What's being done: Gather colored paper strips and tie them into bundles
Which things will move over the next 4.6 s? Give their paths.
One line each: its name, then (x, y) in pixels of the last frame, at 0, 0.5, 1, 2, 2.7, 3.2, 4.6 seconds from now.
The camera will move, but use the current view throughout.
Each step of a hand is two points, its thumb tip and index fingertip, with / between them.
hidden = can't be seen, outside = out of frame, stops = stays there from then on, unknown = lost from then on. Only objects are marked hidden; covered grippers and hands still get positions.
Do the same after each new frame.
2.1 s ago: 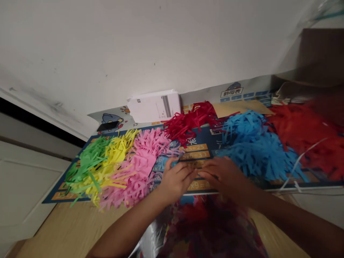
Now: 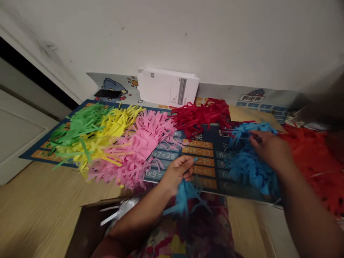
blue fringed paper tassel: (186, 192) (196, 196) (195, 195) (195, 190) (204, 194) (210, 193) (179, 218)
thin white ribbon: (301, 181) (301, 181) (301, 181) (301, 181) (301, 181) (299, 180) (233, 177)
left hand: (197, 161)/(192, 165) (204, 171)/(205, 175) (207, 180)/(209, 179) (212, 179)/(210, 175) (212, 186)/(214, 186) (218, 181)/(215, 182) (207, 203)/(206, 209)
right hand: (249, 139)/(245, 136) (209, 173)/(212, 173) (209, 178)/(212, 176) (208, 176)/(210, 174) (216, 184)/(214, 183) (298, 168)/(289, 167) (251, 158)/(248, 166)

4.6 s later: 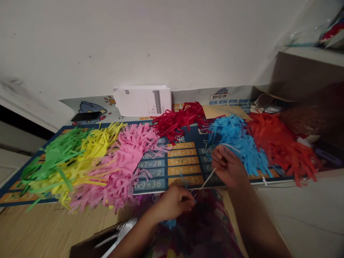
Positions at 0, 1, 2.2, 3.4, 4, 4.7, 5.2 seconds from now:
blue fringed paper tassel: (171, 221) (180, 192) hidden hidden hidden hidden hidden
red fringed paper sheet: (179, 120) (179, 120) (179, 120) (183, 116) (188, 115) (191, 113) (192, 114)
thin white ribbon: (215, 169) (188, 173) (261, 162) hidden hidden hidden hidden
left hand: (195, 200)/(195, 205) (183, 171)/(178, 172) (195, 204)/(194, 203) (180, 122)/(178, 122) (186, 126)/(184, 122) (189, 123)/(185, 124) (186, 121)/(186, 124)
right hand: (218, 148)/(219, 156) (190, 174)/(190, 180) (220, 122)/(218, 120) (192, 123)/(189, 119) (195, 118)/(195, 120) (197, 118)/(197, 117) (199, 116)/(199, 117)

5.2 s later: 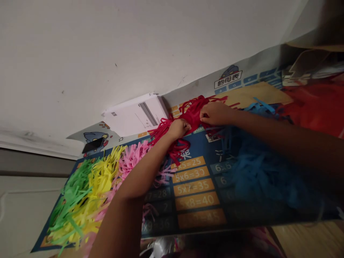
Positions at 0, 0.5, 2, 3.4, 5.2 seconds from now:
red fringed paper sheet: (192, 118) (192, 118) (183, 124) (184, 124) (165, 186)
right hand: (202, 118)/(203, 119) (200, 118)/(202, 119) (188, 133)/(189, 131) (195, 124)/(194, 125) (191, 185)/(182, 182)

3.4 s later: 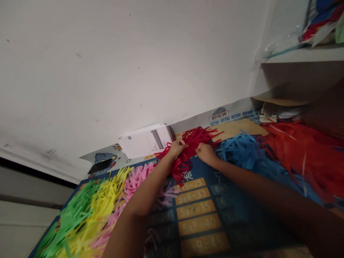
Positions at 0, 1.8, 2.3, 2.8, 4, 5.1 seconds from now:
red fringed paper sheet: (188, 148) (172, 199) (198, 218) (221, 212) (211, 211) (212, 210)
left hand: (188, 147)/(186, 147) (162, 194)/(167, 186) (177, 232)/(184, 213) (218, 229)/(219, 217) (198, 206)/(196, 205) (204, 226)/(206, 218)
right hand: (197, 149)/(196, 150) (194, 192)/(187, 194) unknown

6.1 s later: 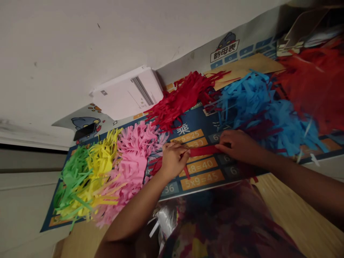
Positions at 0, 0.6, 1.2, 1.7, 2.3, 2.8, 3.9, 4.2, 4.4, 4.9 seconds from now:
red fringed paper sheet: (203, 150) (202, 151) (203, 150) (201, 157) (204, 155) stops
left hand: (189, 150)/(188, 158) (189, 151)/(189, 148) (193, 153)/(194, 152) (190, 162)/(192, 161) (188, 157)/(186, 160) (192, 159)/(194, 157) (194, 160)/(194, 160) (195, 159)/(193, 159) (193, 158)/(194, 160) (203, 158)/(200, 161)
right hand: (216, 145)/(222, 149) (216, 144)/(219, 145) (210, 152)/(213, 150) (218, 153)/(214, 155) (218, 149)/(221, 151) (216, 151)/(215, 152) (218, 150)/(220, 152) (219, 149)/(221, 150) (218, 149)/(219, 151) (208, 154)/(211, 156)

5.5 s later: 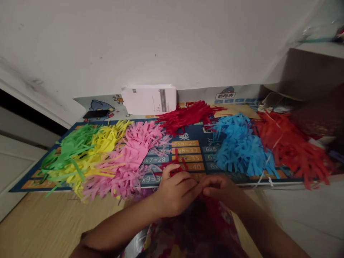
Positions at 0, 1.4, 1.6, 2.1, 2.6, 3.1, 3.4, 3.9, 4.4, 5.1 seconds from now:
red fringed paper sheet: (198, 197) (183, 177) (182, 185) (178, 191) (185, 184) (191, 186) (192, 184) (186, 176) (194, 176) (188, 170)
thin white ribbon: (274, 147) (274, 147) (274, 147) (274, 147) (274, 147) (274, 147) (274, 147) (274, 147) (274, 147) (270, 140)
left hand: (197, 187)/(201, 189) (189, 166)/(190, 169) (184, 159)/(183, 165) (189, 162)/(189, 166) (190, 172)/(192, 173) (192, 172)/(195, 174) (193, 171)/(196, 174) (195, 173)/(194, 170) (193, 175)/(196, 175) (198, 170)/(198, 171)
right hand: (202, 190)/(200, 192) (217, 147)/(215, 148) (224, 136)/(221, 138) (199, 158)/(201, 157) (195, 171)/(200, 170) (196, 171)/(201, 170) (197, 171)/(201, 171) (195, 173)/(196, 171) (199, 174)/(197, 175) (252, 135)/(248, 135)

